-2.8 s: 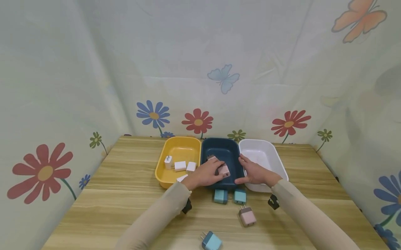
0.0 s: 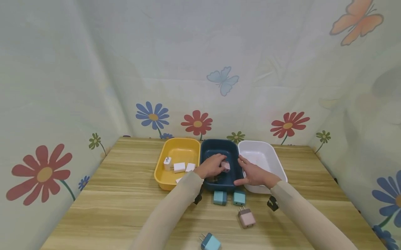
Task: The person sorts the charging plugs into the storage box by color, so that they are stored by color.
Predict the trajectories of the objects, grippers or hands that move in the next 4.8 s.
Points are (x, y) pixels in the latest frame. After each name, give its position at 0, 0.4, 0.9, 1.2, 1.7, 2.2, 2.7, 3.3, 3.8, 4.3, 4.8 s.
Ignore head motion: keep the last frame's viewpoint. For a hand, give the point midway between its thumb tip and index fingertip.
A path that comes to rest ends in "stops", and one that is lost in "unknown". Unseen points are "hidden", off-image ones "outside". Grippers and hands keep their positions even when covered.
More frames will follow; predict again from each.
pink charging plug: (246, 218) (246, 218) (246, 218) (246, 218) (246, 218) (246, 218) (246, 218) (247, 220) (245, 221) (241, 220) (236, 216)
left hand: (222, 161) (220, 162) (220, 170) (225, 181) (234, 203) (239, 214) (243, 216) (243, 218) (240, 218) (236, 217) (231, 213)

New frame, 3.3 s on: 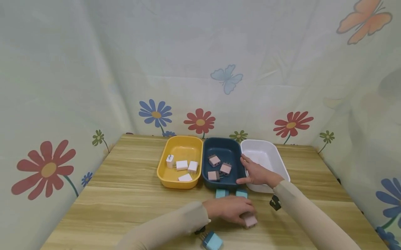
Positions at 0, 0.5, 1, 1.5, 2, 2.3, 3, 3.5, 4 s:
pink charging plug: (249, 219) (248, 220) (244, 218) (238, 214) (230, 203) (225, 193) (221, 172) (223, 172) (225, 173)
left hand: (246, 217) (242, 216) (238, 216) (234, 212) (227, 202) (221, 192) (218, 171) (220, 170) (221, 172)

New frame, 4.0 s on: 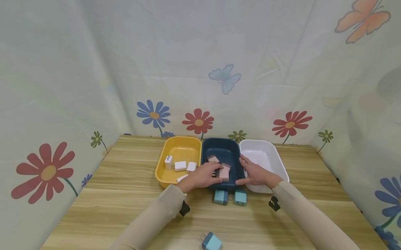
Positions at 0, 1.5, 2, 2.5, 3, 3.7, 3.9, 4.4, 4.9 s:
left hand: (219, 173) (222, 174) (223, 174) (224, 173) (220, 171) (213, 174) (212, 177) (217, 197) (216, 228)

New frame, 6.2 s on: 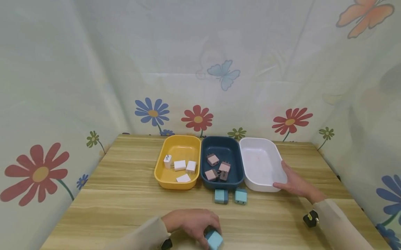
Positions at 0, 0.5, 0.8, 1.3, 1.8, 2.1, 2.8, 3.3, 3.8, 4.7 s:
teal charging plug: (214, 238) (224, 215) (231, 202) (236, 188) (241, 175) (245, 170) (250, 164) (251, 160) (251, 160) (249, 163)
left hand: (211, 237) (221, 215) (228, 202) (233, 188) (238, 174) (242, 170) (247, 163) (246, 159) (246, 158) (244, 155)

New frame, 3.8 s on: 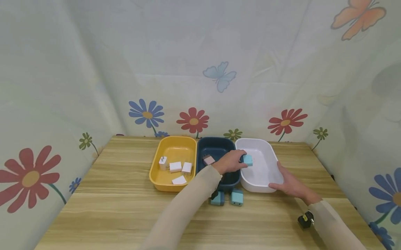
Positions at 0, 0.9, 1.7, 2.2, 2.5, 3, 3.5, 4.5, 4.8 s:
teal charging plug: (247, 160) (245, 164) (262, 167) stops
left hand: (242, 159) (240, 156) (231, 161) (226, 175) (220, 181) (210, 195) (210, 199) (217, 203) (220, 203)

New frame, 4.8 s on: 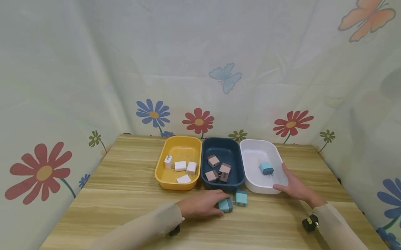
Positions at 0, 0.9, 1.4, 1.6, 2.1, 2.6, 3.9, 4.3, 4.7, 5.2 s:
teal charging plug: (225, 205) (227, 205) (237, 197) (240, 192) (248, 181) (252, 175) (253, 167) (252, 165) (252, 166) (257, 176)
left hand: (224, 203) (226, 202) (235, 193) (238, 189) (245, 179) (249, 173) (249, 166) (249, 164) (248, 163) (245, 160)

